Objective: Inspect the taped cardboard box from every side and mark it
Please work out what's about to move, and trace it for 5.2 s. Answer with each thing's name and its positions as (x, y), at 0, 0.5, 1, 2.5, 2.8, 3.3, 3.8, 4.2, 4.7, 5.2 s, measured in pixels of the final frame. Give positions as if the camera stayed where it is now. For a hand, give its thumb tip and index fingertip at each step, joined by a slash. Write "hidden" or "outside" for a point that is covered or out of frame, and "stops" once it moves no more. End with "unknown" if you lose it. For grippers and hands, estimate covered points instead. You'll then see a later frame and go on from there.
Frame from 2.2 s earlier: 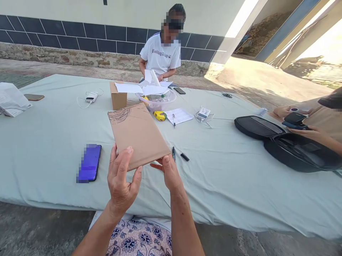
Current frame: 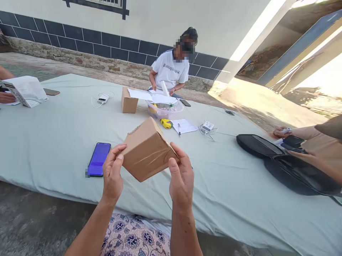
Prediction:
taped cardboard box: (148, 150) (168, 168) (177, 170) (162, 173) (165, 173) (168, 175) (168, 175) (166, 174) stops
left hand: (121, 154)/(125, 147) (149, 159)/(150, 157) (159, 155)/(164, 147) (146, 155)/(153, 148) (147, 157)/(153, 149) (150, 160)/(156, 152) (148, 158)/(153, 150) (147, 158)/(152, 150) (144, 156)/(150, 148) (145, 156)/(151, 148)
right hand: (171, 157)/(171, 145) (191, 160)/(185, 150) (198, 164)/(192, 155) (185, 160)/(177, 152) (186, 162)/(178, 153) (184, 163)/(181, 159) (182, 162)/(180, 157) (177, 163)/(180, 156) (182, 164)/(180, 153) (181, 158)/(178, 152)

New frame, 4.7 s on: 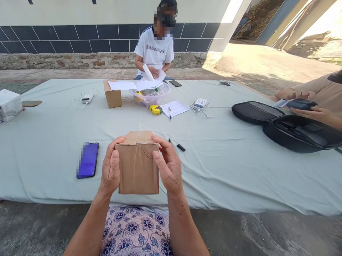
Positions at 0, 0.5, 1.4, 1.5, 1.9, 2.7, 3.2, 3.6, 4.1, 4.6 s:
black marker pen: (170, 141) (168, 142) (166, 143) (168, 144) (167, 143) (167, 143) (171, 146) (169, 147) (175, 150) (188, 191)
right hand: (155, 151)/(153, 140) (164, 144)/(161, 138) (168, 153)/(163, 150) (166, 154)/(163, 149) (170, 154)/(165, 148) (169, 154)/(162, 149) (167, 153)/(165, 145) (164, 152)/(163, 144) (173, 149)/(171, 145) (187, 198)/(178, 178)

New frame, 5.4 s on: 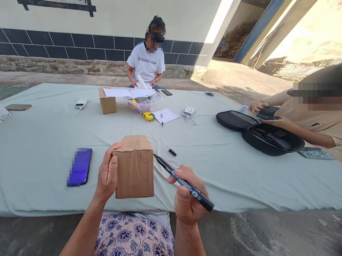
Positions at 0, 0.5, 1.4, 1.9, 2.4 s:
taped cardboard box: (135, 167) (136, 167) (134, 167) (130, 162) (130, 144)
black marker pen: (184, 183) (191, 184) (159, 153) stops
left hand: (115, 156)/(120, 146) (115, 155)/(121, 145) (114, 157)/(119, 146) (109, 152)/(113, 141) (115, 151)/(115, 143)
right hand: (179, 187)/(172, 174) (190, 187)/(183, 175) (156, 156)/(155, 151) (144, 174)/(147, 152) (140, 161)/(140, 153)

